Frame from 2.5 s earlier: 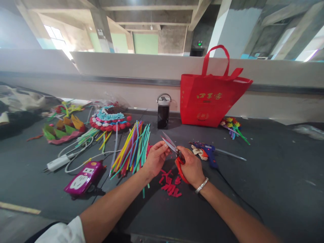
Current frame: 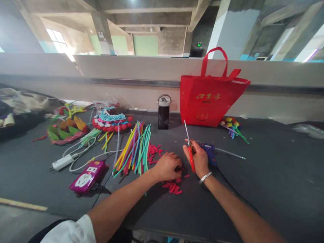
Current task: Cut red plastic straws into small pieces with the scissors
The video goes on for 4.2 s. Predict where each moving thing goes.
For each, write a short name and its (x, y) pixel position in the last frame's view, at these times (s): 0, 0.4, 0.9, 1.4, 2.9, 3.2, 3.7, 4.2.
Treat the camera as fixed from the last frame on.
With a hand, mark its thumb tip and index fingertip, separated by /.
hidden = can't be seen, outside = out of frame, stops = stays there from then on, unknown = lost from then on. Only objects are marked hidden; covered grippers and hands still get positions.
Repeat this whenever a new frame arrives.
red-handled scissors: (189, 144) (189, 146) (187, 149) (190, 147) (177, 152) stops
short red straw piece: hidden (180, 158) (177, 155) (179, 155) (166, 142) stops
left hand: (181, 173)/(181, 171) (179, 161)/(179, 162) (176, 157)/(177, 158) (178, 155)/(179, 157) (168, 146)/(167, 146) stops
right hand: (185, 146)/(186, 141) (184, 148)/(184, 141) (180, 153)/(181, 144) (181, 152)/(183, 143) (180, 158)/(176, 149) stops

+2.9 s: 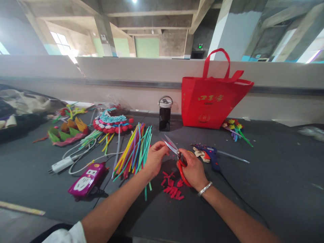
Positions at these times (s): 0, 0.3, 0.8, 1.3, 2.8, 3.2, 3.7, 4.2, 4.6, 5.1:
red-handled scissors: (179, 155) (179, 155) (179, 156) (178, 156) (187, 151) (186, 151) (180, 154) (179, 154) (179, 155) (182, 152)
short red straw piece: (168, 145) (168, 145) (168, 145) (168, 145) (178, 156) (179, 157) (170, 143) stops
left hand: (170, 149)/(168, 149) (170, 148)/(168, 149) (170, 148)/(168, 148) (169, 149)/(168, 149) (177, 156)/(177, 156) (178, 159)/(179, 159) (170, 146)/(169, 147) (171, 147)/(169, 146) (171, 147)/(169, 146) (169, 145)/(169, 145)
right hand: (182, 162)/(177, 151) (181, 162)/(177, 151) (181, 162)/(176, 152) (180, 162)/(176, 151) (182, 156)/(183, 147) (182, 156)/(184, 147) (181, 161)/(178, 149) (181, 161)/(177, 150) (180, 161)/(177, 151) (182, 157)/(181, 148)

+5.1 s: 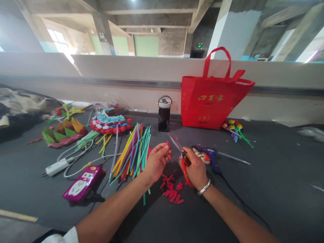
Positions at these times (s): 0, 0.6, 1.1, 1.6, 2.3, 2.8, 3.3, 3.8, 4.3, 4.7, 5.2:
red-handled scissors: (182, 154) (179, 157) (179, 158) (178, 157) (179, 157) (178, 157) (180, 158) (185, 155) (187, 151) stops
short red straw piece: (168, 144) (168, 144) (168, 145) (168, 146) (169, 146) (169, 146) (170, 146) (171, 149) (160, 151) hidden hidden
left hand: (169, 147)/(168, 147) (169, 148)/(169, 150) (169, 147)/(169, 150) (170, 149)/(170, 151) (171, 149)/(171, 151) (171, 150)/(171, 151) (171, 149)/(171, 151) (170, 151)/(169, 151) (157, 150)/(159, 151) (186, 175)/(185, 173) (181, 170)/(182, 171)
right hand: (182, 159)/(181, 149) (181, 163)/(177, 152) (180, 164)/(177, 153) (180, 163)/(177, 152) (180, 164)/(177, 152) (181, 164)/(177, 153) (181, 161)/(179, 152) (184, 157)/(183, 148) (185, 154)/(186, 146) stops

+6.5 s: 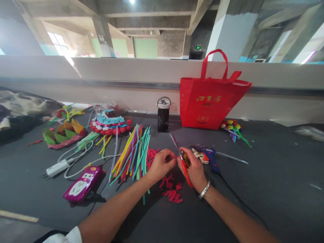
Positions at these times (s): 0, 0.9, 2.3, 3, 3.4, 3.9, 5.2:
short red straw piece: (175, 158) (169, 146) (168, 145) (176, 159) (177, 160) (178, 159) (167, 146)
left hand: (175, 160)/(175, 160) (169, 149)/(169, 150) (169, 150)/(169, 150) (173, 164)/(175, 163) (176, 162)/(176, 161) (174, 162)/(177, 163) (169, 150)/(168, 151)

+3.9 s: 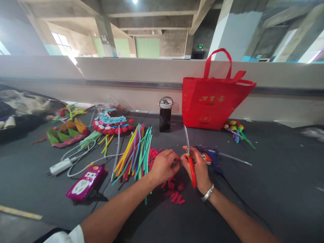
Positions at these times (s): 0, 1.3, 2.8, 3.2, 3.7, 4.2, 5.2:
red-handled scissors: (189, 153) (180, 157) (180, 157) (180, 157) (190, 152) (187, 157) (184, 155)
short red straw piece: (180, 159) (170, 146) (170, 146) (171, 147) (175, 152) (179, 159) (173, 147)
left hand: (177, 162)/(179, 163) (172, 150)/(171, 151) (172, 150)/(172, 151) (172, 150)/(171, 150) (175, 154)/(175, 155) (178, 163)/(178, 164) (174, 151)/(173, 151)
right hand: (183, 157)/(185, 148) (181, 163)/(177, 152) (182, 163)/(178, 152) (181, 164)/(177, 153) (184, 157)/(185, 148) (181, 161)/(182, 150) (183, 159)/(183, 149)

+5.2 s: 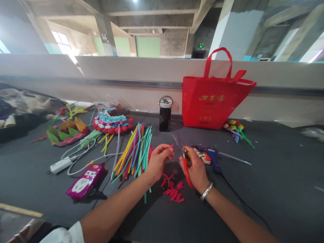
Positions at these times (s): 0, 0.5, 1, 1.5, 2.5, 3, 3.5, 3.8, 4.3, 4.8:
right hand: (182, 158)/(182, 148) (182, 162)/(178, 151) (181, 162)/(178, 150) (181, 162)/(177, 151) (181, 162)/(176, 152) (180, 162)/(177, 152) (180, 163)/(176, 152) stops

